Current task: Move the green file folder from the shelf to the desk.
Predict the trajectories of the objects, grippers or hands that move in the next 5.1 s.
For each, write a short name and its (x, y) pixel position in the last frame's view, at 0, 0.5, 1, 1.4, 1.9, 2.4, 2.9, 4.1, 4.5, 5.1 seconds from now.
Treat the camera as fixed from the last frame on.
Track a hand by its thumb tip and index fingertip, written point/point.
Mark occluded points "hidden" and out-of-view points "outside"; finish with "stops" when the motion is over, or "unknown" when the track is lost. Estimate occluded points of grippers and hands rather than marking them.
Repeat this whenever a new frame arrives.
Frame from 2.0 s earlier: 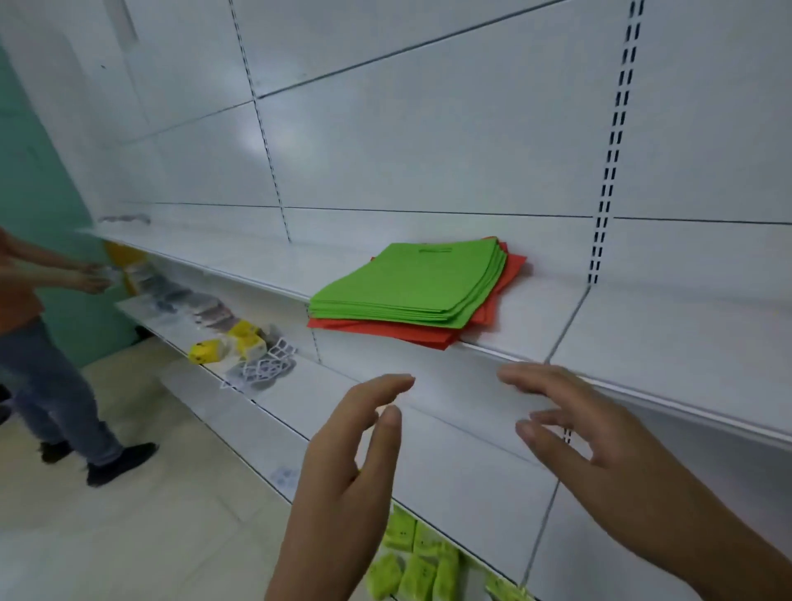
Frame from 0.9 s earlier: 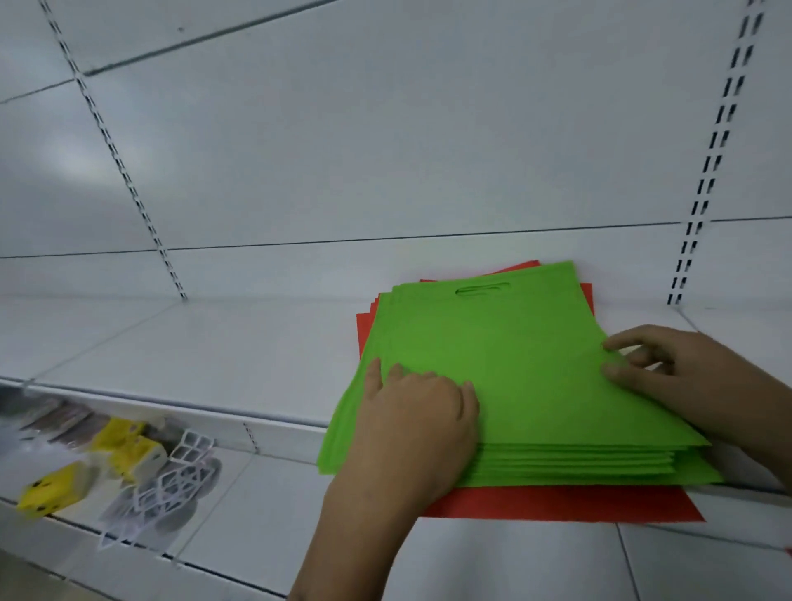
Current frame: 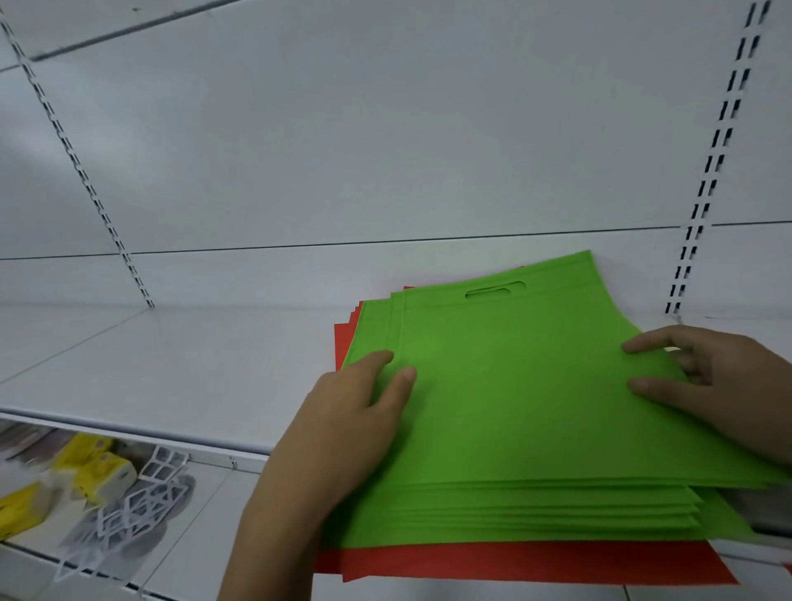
green tote bag bunch: (520, 378) (517, 374) (463, 413) outside hidden hidden hidden outside outside outside
left hand: (412, 365)/(398, 339) (412, 358)/(422, 347) (367, 446)/(389, 399) outside/(682, 561) unknown
right hand: (651, 391)/(618, 346) (607, 358)/(595, 329) (616, 418)/(575, 347) unknown

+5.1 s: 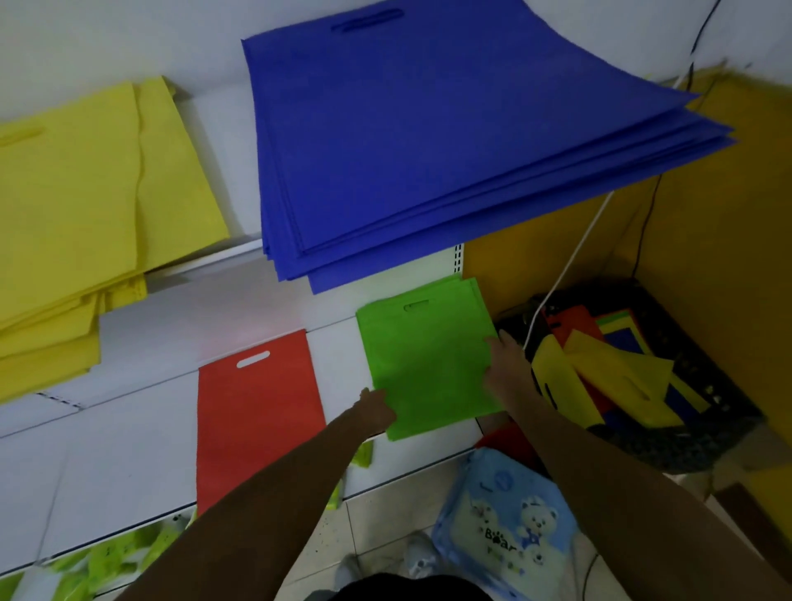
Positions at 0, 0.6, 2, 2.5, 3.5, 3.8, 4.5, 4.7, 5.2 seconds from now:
green tote bag bunch: (431, 357) (447, 351) stops
left hand: (395, 414)/(382, 390) (75, 486)/(99, 453) outside unknown
right hand: (492, 369)/(488, 338) (154, 471)/(121, 475) outside outside outside outside unknown

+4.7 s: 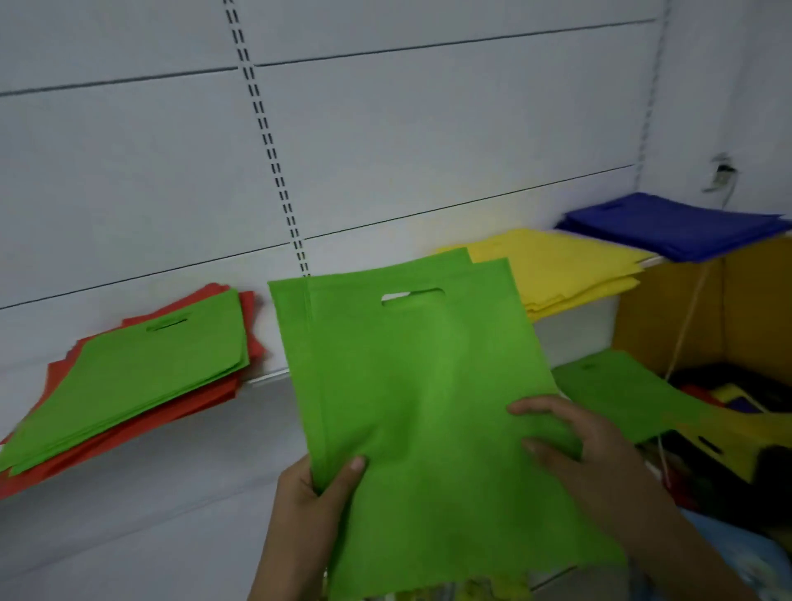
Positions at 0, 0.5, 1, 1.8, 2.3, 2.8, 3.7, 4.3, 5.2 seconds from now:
green tote bag bunch: (433, 427) (663, 475) (654, 470) (635, 382) (629, 394) (630, 402) (594, 389) stops
green tote bag bunch: (142, 372) (142, 372) (142, 372) (142, 372) (142, 372) (142, 372) (142, 372) (142, 372) (157, 358)
left hand: (363, 463)/(370, 454) (617, 506)/(611, 478) (622, 491)/(597, 451) (609, 406)/(607, 382) (619, 403)/(592, 387) (613, 418)/(598, 402) (537, 434)/(532, 412) (254, 506)/(260, 470) (117, 376)/(105, 406)
right hand: (520, 444)/(504, 414) outside/(742, 452) (743, 462)/(706, 432) (711, 395)/(687, 368) (683, 397)/(671, 389) (679, 393)/(665, 378) (547, 415)/(532, 398) (284, 435)/(258, 415) (239, 333)/(246, 328)

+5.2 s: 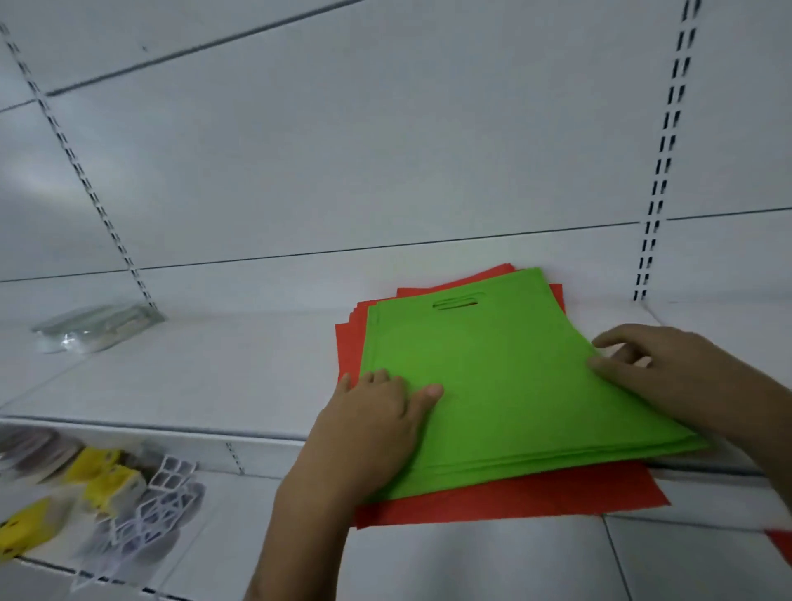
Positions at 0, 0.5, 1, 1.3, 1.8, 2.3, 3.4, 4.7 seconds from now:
green tote bag bunch: (489, 378) (507, 382) (545, 382) (554, 378) (557, 385) (755, 422) hidden outside
left hand: (433, 386)/(403, 413) (434, 385)/(407, 411) (463, 358)/(442, 350) (394, 333)/(391, 336) (463, 365)/(483, 310) (594, 386)/(620, 320) unknown
right hand: (585, 360)/(586, 352) (608, 363)/(603, 338) (635, 366)/(628, 334) (639, 359)/(643, 321) (640, 373)/(631, 321) outside unknown

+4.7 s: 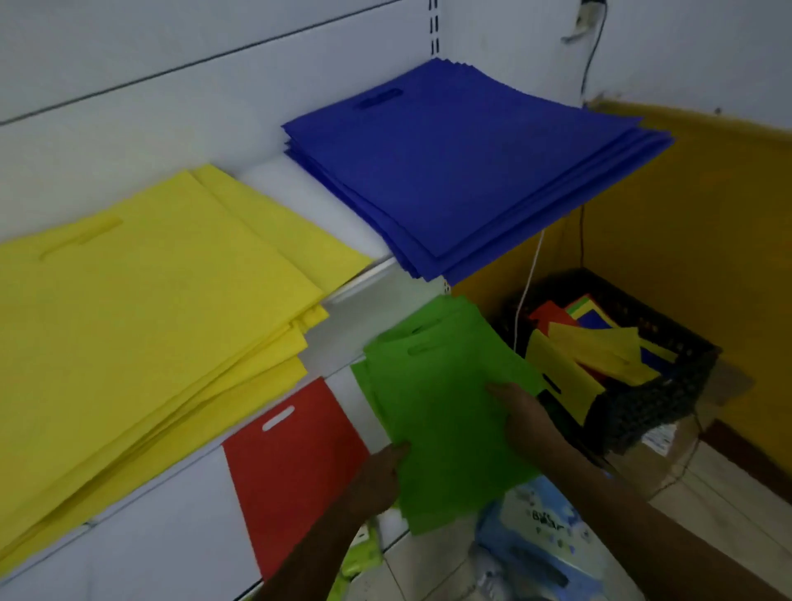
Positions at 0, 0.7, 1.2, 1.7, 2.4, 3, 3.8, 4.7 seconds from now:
green tote bag bunch: (452, 415) (473, 364) (457, 366) outside stops
left hand: (397, 469)/(405, 441) (439, 414)/(424, 395) (390, 430)/(387, 410) outside unknown
right hand: (511, 417)/(490, 382) (509, 359)/(495, 345) (468, 368)/(461, 340) outside unknown

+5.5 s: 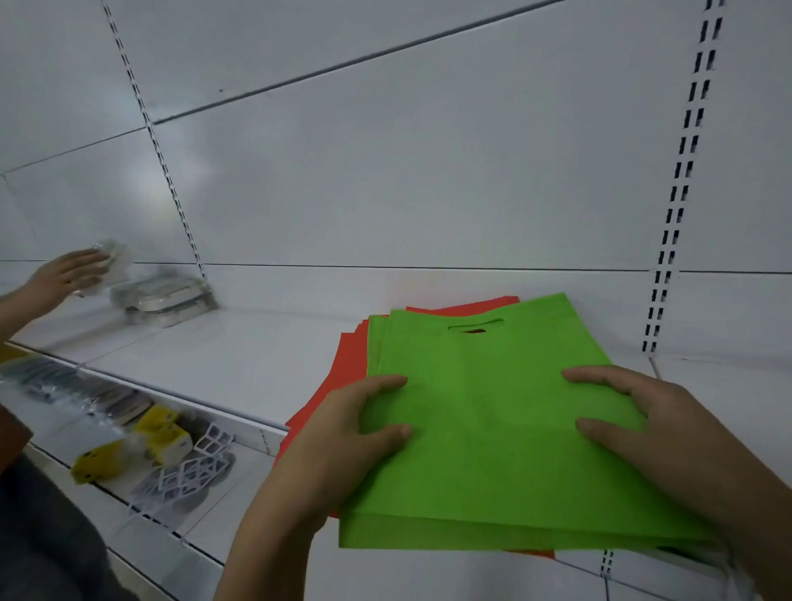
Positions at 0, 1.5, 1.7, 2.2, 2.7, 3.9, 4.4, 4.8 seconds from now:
green tote bag bunch: (489, 427) hidden hidden hidden hidden outside hidden hidden

